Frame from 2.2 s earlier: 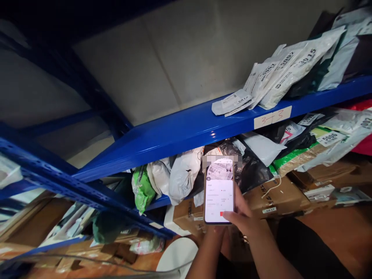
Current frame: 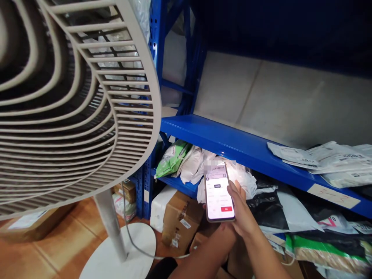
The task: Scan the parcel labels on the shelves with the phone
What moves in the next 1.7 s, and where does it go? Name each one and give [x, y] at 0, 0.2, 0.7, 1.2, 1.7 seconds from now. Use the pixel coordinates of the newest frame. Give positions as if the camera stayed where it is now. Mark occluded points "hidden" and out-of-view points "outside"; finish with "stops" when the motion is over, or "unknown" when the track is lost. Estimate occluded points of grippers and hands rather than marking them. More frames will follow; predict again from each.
smartphone: hidden hidden hidden [258, 220] [249, 215]

